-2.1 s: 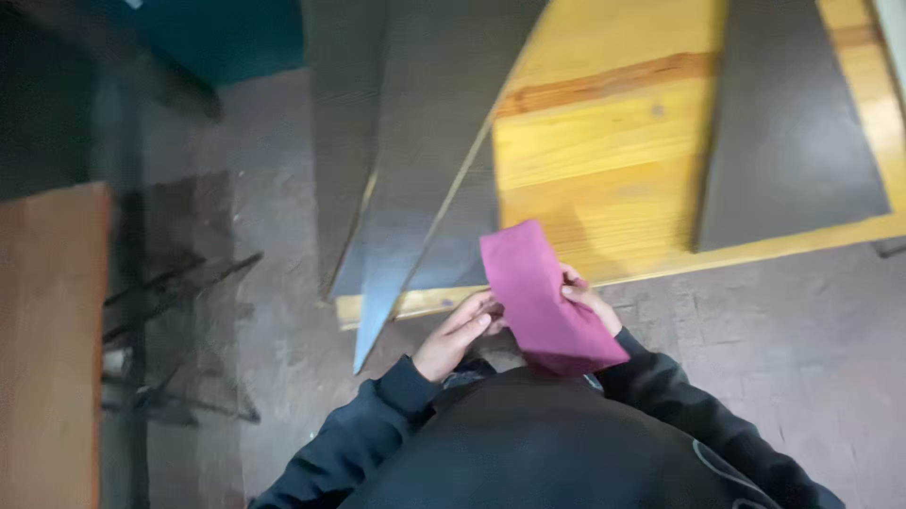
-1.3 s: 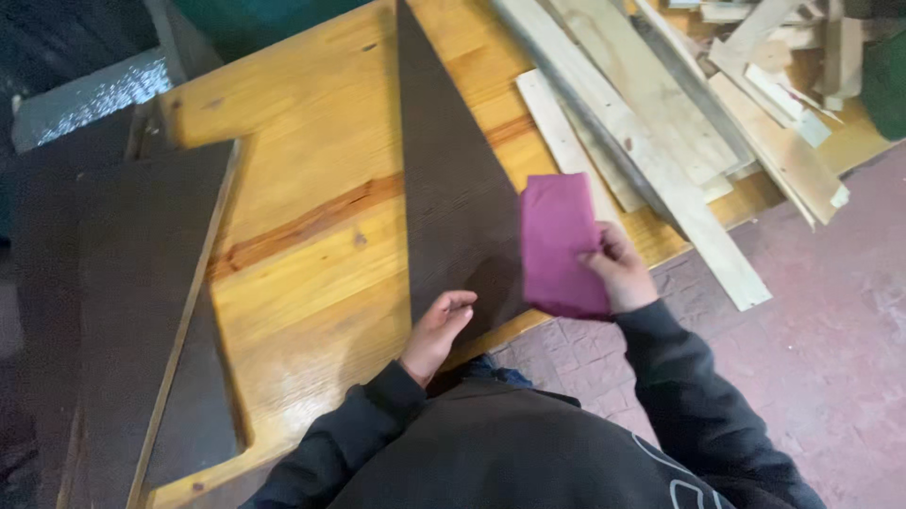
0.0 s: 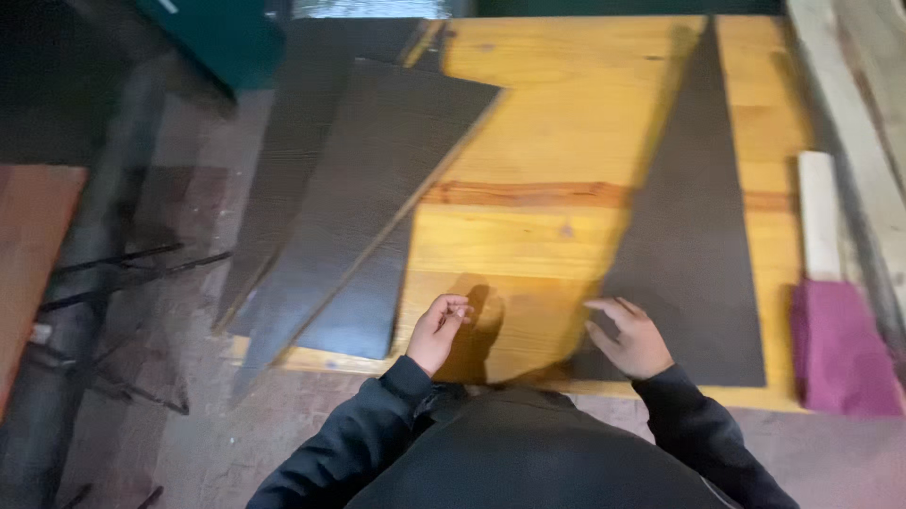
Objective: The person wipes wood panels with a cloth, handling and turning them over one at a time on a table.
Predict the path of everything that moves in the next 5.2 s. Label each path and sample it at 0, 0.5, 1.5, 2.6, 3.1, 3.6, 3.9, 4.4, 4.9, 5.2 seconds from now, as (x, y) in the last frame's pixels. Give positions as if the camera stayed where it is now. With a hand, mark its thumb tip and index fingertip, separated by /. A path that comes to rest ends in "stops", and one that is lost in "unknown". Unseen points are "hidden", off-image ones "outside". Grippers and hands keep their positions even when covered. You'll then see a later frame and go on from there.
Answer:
dark brown triangular wood panel: (371, 184) (371, 184) (366, 176) (566, 102) (596, 132) (603, 136) (612, 129) (609, 130) (619, 130) (619, 130)
left hand: (460, 313)/(466, 301) (297, 294)/(297, 276) (298, 329)/(267, 271) (499, 223)/(491, 240) (545, 224)/(532, 238) (556, 236)/(539, 248) (575, 236)/(547, 250) (580, 231)/(551, 196) (586, 234)/(560, 197) (618, 239)/(616, 214)
right hand: (589, 325)/(584, 306) (417, 299)/(416, 283) (344, 275)/(358, 272) (554, 206)/(561, 201) (603, 199)/(607, 197) (676, 195)/(671, 198) (734, 267)/(746, 250) (719, 285)/(750, 257) (725, 292)/(747, 269) (823, 340)/(856, 334)

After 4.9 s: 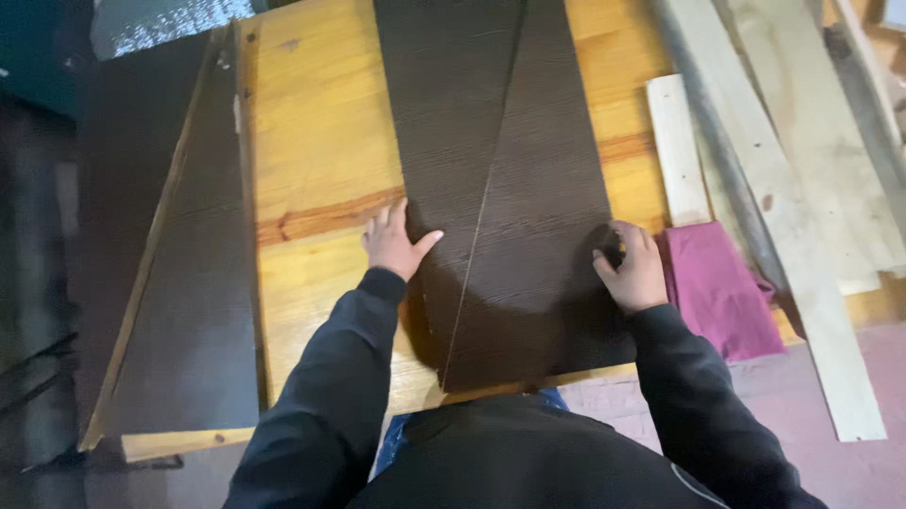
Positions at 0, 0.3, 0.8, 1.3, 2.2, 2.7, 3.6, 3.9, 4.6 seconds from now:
magenta cloth: (721, 290) (707, 287) (706, 287) (480, 310) (186, 390) (196, 354) (205, 127) (201, 100) (204, 78)
left hand: (439, 234)/(405, 199) (462, 237)/(452, 212) (531, 293)/(536, 286) (466, 345)/(468, 291) (154, 401)/(170, 368) (180, 340)/(194, 315) (204, 212)/(204, 196) (208, 222)/(194, 193) (195, 221)/(182, 190)
right hand: (597, 256)/(611, 228) (701, 281)/(731, 268) (724, 310)/(742, 323) (497, 334)/(502, 278) (217, 375)/(228, 342) (191, 368)/(233, 308) (175, 149)/(208, 106) (187, 132)/(196, 74) (196, 108)/(197, 54)

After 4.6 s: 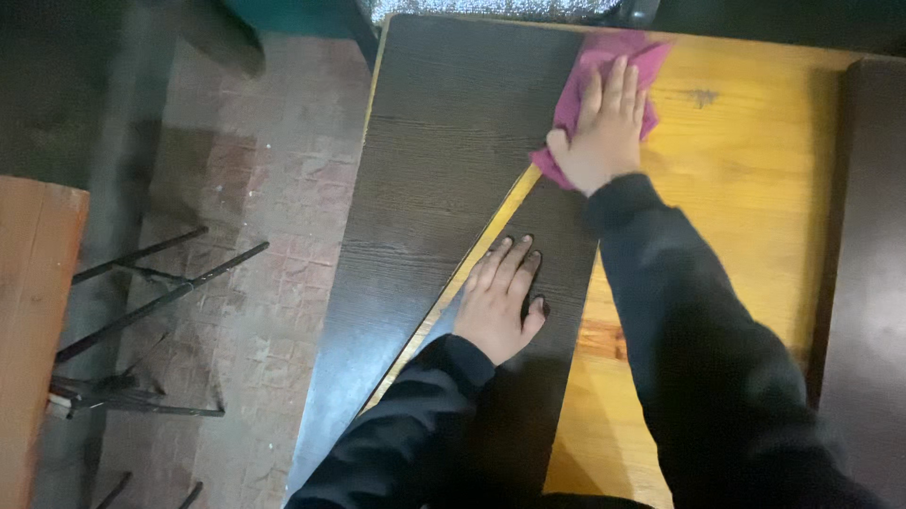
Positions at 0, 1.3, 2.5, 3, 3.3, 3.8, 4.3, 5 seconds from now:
magenta cloth: (603, 106) (560, 176) (541, 257) (547, 252) (535, 297) (503, 346) (505, 360) (526, 331)
left hand: (540, 302)/(538, 256) (527, 293)/(516, 249) (496, 281)/(496, 258) (493, 285)/(499, 261) (480, 281)/(490, 269) (441, 374)/(448, 360) (450, 376)/(453, 364) (449, 369)/(459, 368)
right hand: (557, 133)/(595, 66) (575, 222)/(545, 187) (547, 304)/(512, 278) (515, 286)/(516, 231) (506, 333)/(499, 288) (497, 390)/(460, 353) (492, 398)/(458, 362) (501, 367)/(488, 321)

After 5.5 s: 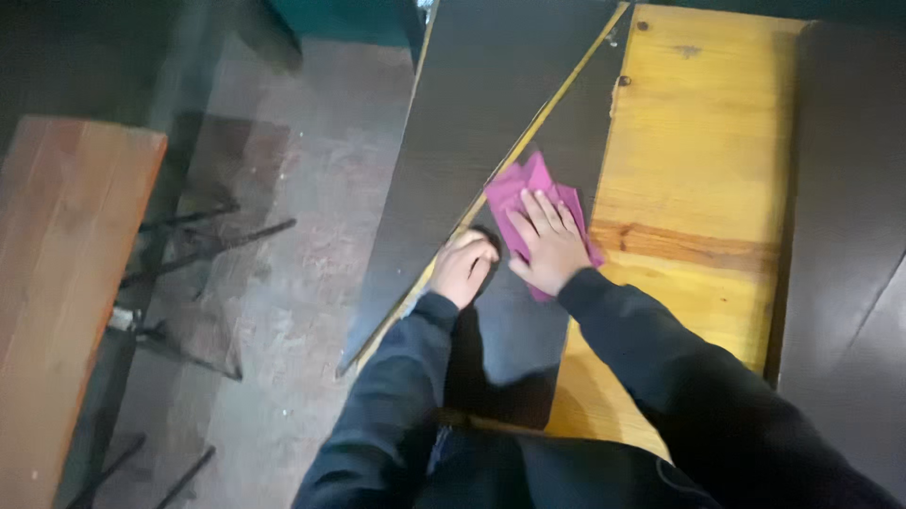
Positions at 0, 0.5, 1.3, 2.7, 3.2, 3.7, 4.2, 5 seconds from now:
magenta cloth: (539, 222) (537, 248) (503, 265) (548, 347) (521, 353) (513, 346) (536, 296) (493, 308)
left hand: (492, 253)/(494, 258) (453, 290)/(462, 305) (458, 314)/(460, 327) (463, 315)/(470, 316) (462, 310)/(469, 313) (454, 314)/(467, 319) (460, 320)/(461, 324) (418, 366)/(420, 351)
right hand: (514, 254)/(510, 212) (512, 282)/(498, 243) (469, 280)/(476, 250) (507, 360)/(520, 320) (480, 371)/(490, 333) (469, 366)/(471, 330) (500, 324)/(499, 284) (483, 354)/(457, 321)

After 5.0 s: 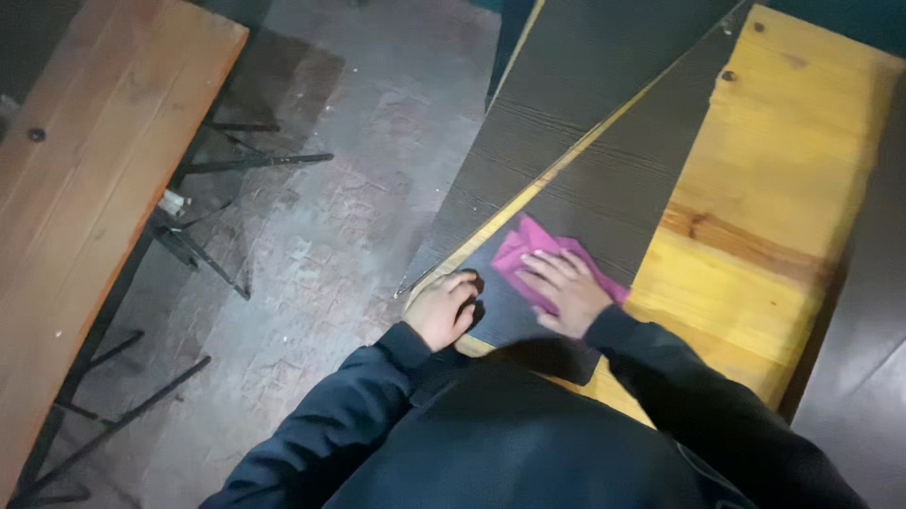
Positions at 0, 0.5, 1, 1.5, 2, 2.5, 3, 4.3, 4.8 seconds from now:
magenta cloth: (555, 269) (527, 288) (515, 294) (511, 295) (503, 307) (553, 326) (484, 335) (789, 452) outside
left hand: (473, 306)/(477, 293) (451, 321)/(463, 299) (448, 321)/(455, 307) (421, 335)/(431, 321) (377, 335)/(394, 328) (385, 332)/(400, 336) (426, 325)/(442, 318) (791, 451)/(781, 413) outside/(902, 447)
right hand: (534, 310)/(518, 274) (515, 329)/(493, 298) (491, 325)/(474, 292) (484, 328)/(456, 301) (461, 330)/(444, 310) (525, 331)/(508, 308) (485, 331)/(491, 298) (813, 479)/(805, 449) outside

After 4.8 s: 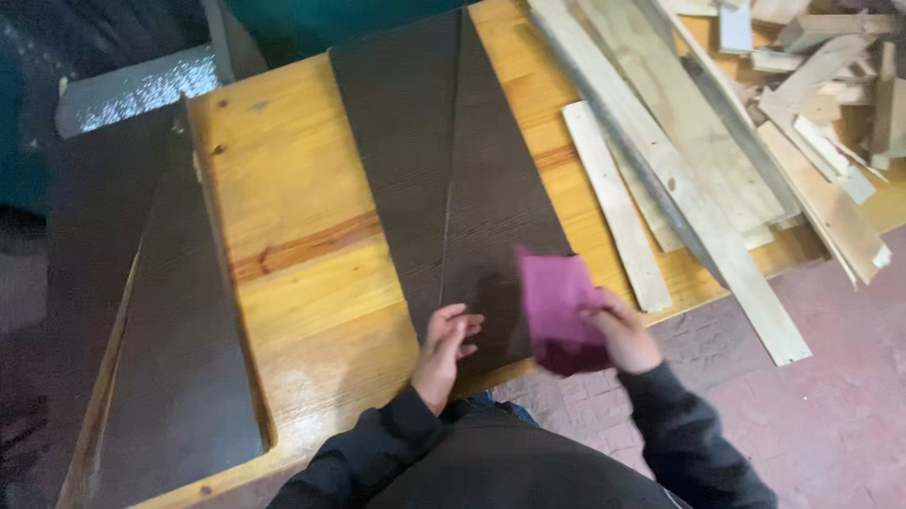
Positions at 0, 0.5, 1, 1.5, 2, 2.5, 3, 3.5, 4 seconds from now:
magenta cloth: (562, 311) (609, 268) (622, 267) stops
dark brown triangular wood panel with chipped edge: (177, 361) (177, 361) (177, 361) (177, 361) (184, 354) (204, 361) (232, 358) (318, 308) (334, 298)
left hand: (458, 323)/(463, 307) (470, 319)/(482, 314) (327, 351)/(350, 342) (208, 396)/(223, 390) (143, 456)/(130, 417) (157, 428)/(150, 404) (158, 445)/(158, 394) (257, 366)/(247, 338) (276, 357)/(269, 331)
right hand: (584, 315)/(578, 305) (623, 266)/(635, 237) (507, 287)/(501, 267) (332, 367)/(321, 347) (274, 390)/(281, 375) (284, 377)/(300, 369) (321, 355)/(328, 364) (391, 325)/(400, 328) (409, 324)/(418, 319)

